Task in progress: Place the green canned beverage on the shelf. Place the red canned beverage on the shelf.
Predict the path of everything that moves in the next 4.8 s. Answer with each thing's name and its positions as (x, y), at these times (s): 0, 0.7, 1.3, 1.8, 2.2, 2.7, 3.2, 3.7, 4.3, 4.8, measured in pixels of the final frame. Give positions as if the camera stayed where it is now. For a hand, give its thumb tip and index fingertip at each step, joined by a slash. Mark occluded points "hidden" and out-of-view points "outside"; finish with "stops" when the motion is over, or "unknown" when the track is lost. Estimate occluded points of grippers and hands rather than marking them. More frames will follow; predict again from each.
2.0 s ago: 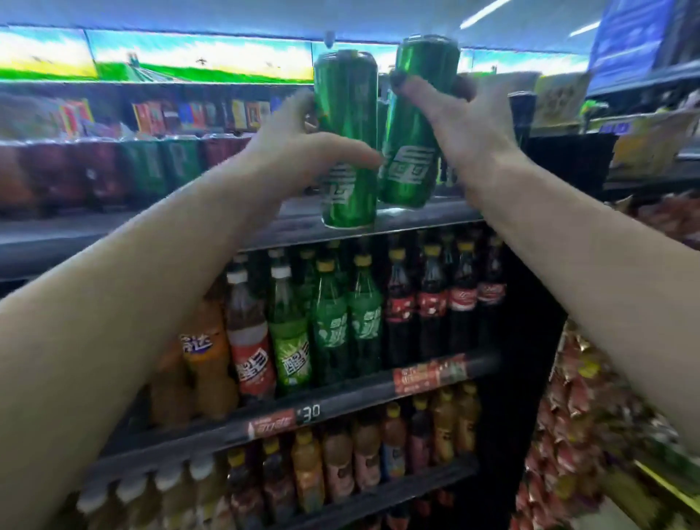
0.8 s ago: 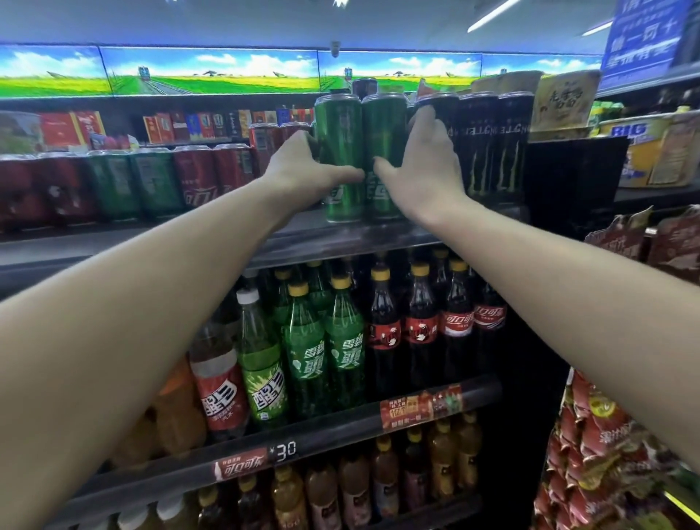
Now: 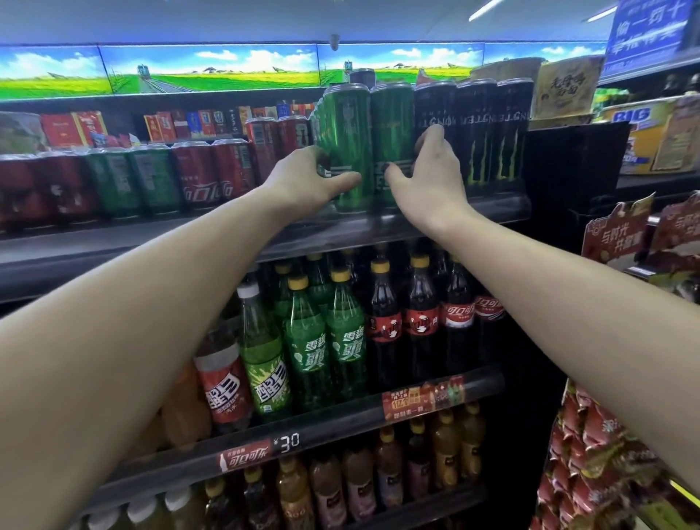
left hand: (364, 173)/(338, 165) (289, 310)/(278, 298) outside outside outside outside outside outside outside outside
right hand: (392, 162)/(420, 137) (326, 290)/(336, 280) outside outside outside outside outside outside outside outside

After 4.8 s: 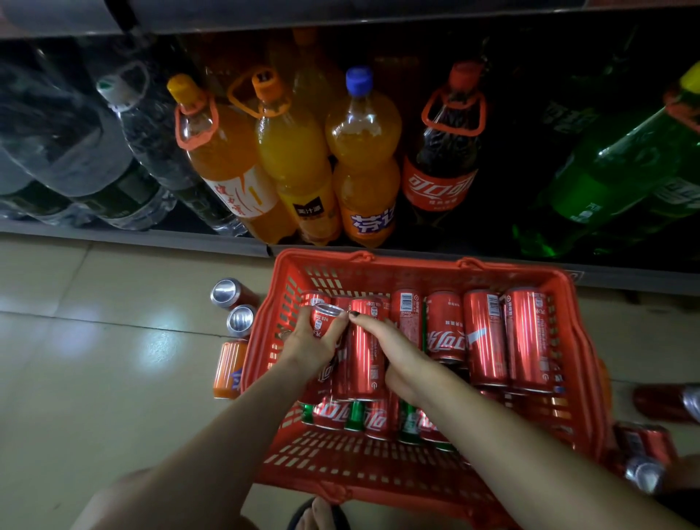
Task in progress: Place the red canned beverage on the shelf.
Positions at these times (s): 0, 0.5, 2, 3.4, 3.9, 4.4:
red Coca-Cola can: (324, 351) (342, 355) (439, 24) hidden hidden hidden
red Coca-Cola can: (342, 345) hidden (434, 78) hidden hidden hidden
left hand: (351, 305)/(317, 304) (359, 296)/(327, 299) outside unknown
right hand: (343, 316)/(354, 317) (363, 302)/(372, 308) outside unknown

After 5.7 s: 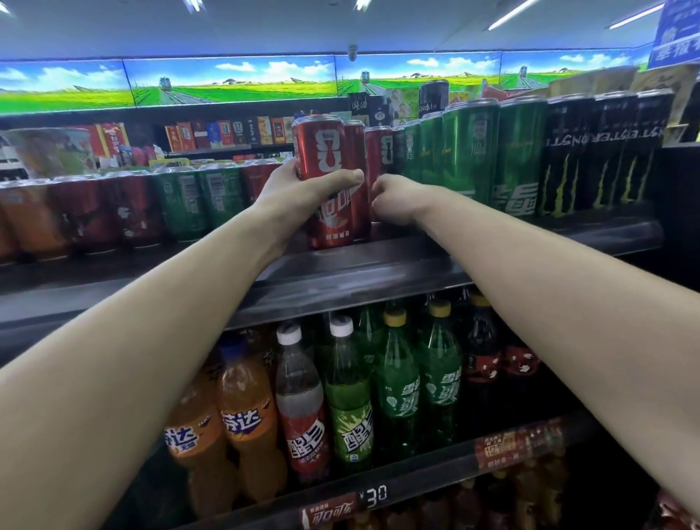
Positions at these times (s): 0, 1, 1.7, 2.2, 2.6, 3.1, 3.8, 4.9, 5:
red Coca-Cola can: (325, 181) (324, 181) (339, 179) (345, 178) (353, 177) (374, 171) (388, 169) hidden hidden
red Coca-Cola can: (354, 178) (348, 177) hidden hidden (329, 167) (336, 174) (342, 177) hidden hidden
left hand: (363, 180)/(349, 172) (361, 173)/(349, 171) (378, 159)/(319, 188) (348, 175)/(339, 190) (340, 169)/(349, 200) (346, 192)/(340, 193) (357, 202)/(324, 189) outside outside
right hand: (368, 206)/(363, 207) (375, 213)/(344, 201) (376, 204)/(369, 194) (372, 208)/(358, 203) (370, 216)/(341, 217) (365, 216)/(346, 214) (370, 202)/(358, 190) outside outside

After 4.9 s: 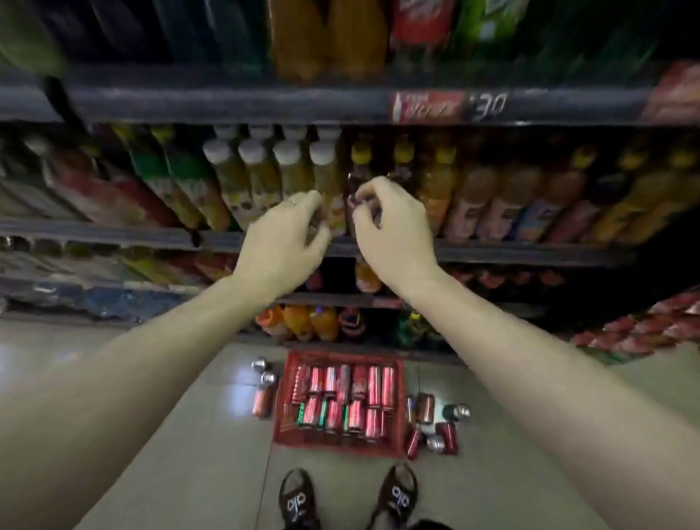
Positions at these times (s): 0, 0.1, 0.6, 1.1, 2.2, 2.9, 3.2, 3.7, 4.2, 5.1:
red Coca-Cola can: hidden hidden hidden (302, 381) (302, 382) (304, 382) (316, 380) (328, 383) (336, 384) (345, 391)
left hand: (327, 222)/(318, 223) (316, 267)/(312, 268) (315, 384)/(309, 374) (317, 383)/(292, 372) (309, 390)/(291, 374) (310, 388)/(293, 374) (325, 379)/(312, 371) (336, 368)/(341, 376) (341, 371)/(349, 379) (357, 387)/(349, 369)
right hand: (361, 200)/(358, 200) (348, 255)/(347, 253) (343, 379)/(347, 378) (338, 386)/(342, 383) (332, 396)/(349, 384) (331, 397)/(342, 391) (332, 397)/(340, 392) (337, 398)/(343, 386) (348, 412)/(349, 389) (368, 406)/(388, 378)

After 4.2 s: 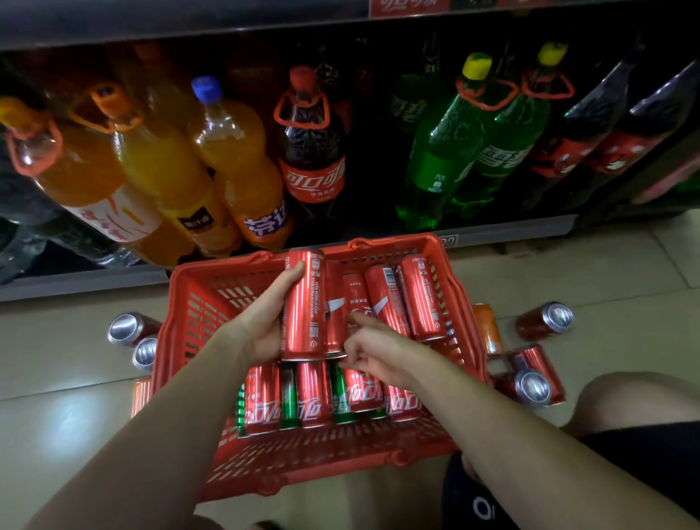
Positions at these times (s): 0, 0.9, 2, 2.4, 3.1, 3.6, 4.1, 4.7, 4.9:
red Coca-Cola can: (305, 306) (329, 324) (338, 333) (323, 332) (324, 332) (330, 331) (335, 131) hidden hidden
red Coca-Cola can: (334, 308) (306, 302) (310, 318) (297, 313) (300, 312) (308, 305) (289, 28) hidden hidden
red Coca-Cola can: (387, 305) (385, 305) (384, 310) (376, 315) (364, 319) (369, 325) (421, 218) hidden hidden
red Coca-Cola can: (421, 297) (417, 293) (416, 316) (405, 324) (386, 313) (392, 312) (461, 38) hidden hidden
left hand: (311, 266)/(332, 292) (358, 300)/(328, 281) (360, 303)/(328, 292) (348, 298)/(317, 289) (348, 296)/(314, 286) (354, 300)/(346, 289) outside/(349, 24) unknown
right hand: (348, 366)/(336, 320) (388, 345)/(420, 273) (364, 330)/(431, 300) (368, 317)/(401, 312) (352, 304)/(361, 300) (358, 308)/(366, 294) (468, 28)/(436, 7) unknown

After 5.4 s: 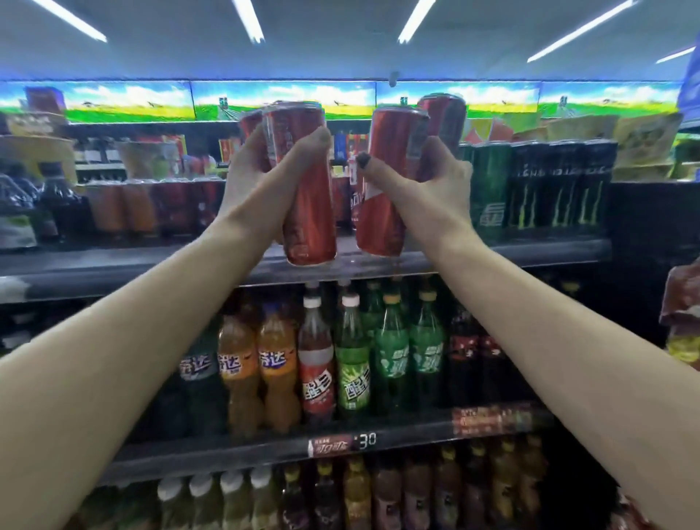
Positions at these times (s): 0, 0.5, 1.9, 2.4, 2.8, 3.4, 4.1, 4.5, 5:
red Coca-Cola can: (303, 184) (290, 170) (302, 194) stops
red Coca-Cola can: (254, 148) (253, 156) (270, 192) stops
red Coca-Cola can: (388, 181) (364, 179) (359, 190) (359, 191) (359, 189) (368, 188) stops
red Coca-Cola can: (437, 142) (406, 149) (399, 183) (401, 183) stops
left hand: (327, 138)/(319, 139) (316, 134)/(298, 139) (321, 167)/(289, 156) (329, 178)/(294, 127) (352, 203)/(343, 174) (372, 212)/(349, 185) (369, 210)/(345, 187) (372, 213)/(349, 192) (365, 201)/(337, 169)
right hand: (355, 153)/(386, 155) (334, 165)/(379, 154) (346, 187)/(381, 177) (352, 195)/(383, 174) (371, 198)/(383, 171) (407, 220)/(395, 195) (397, 222)/(395, 220) (396, 222)/(394, 215) (400, 225)/(394, 223)

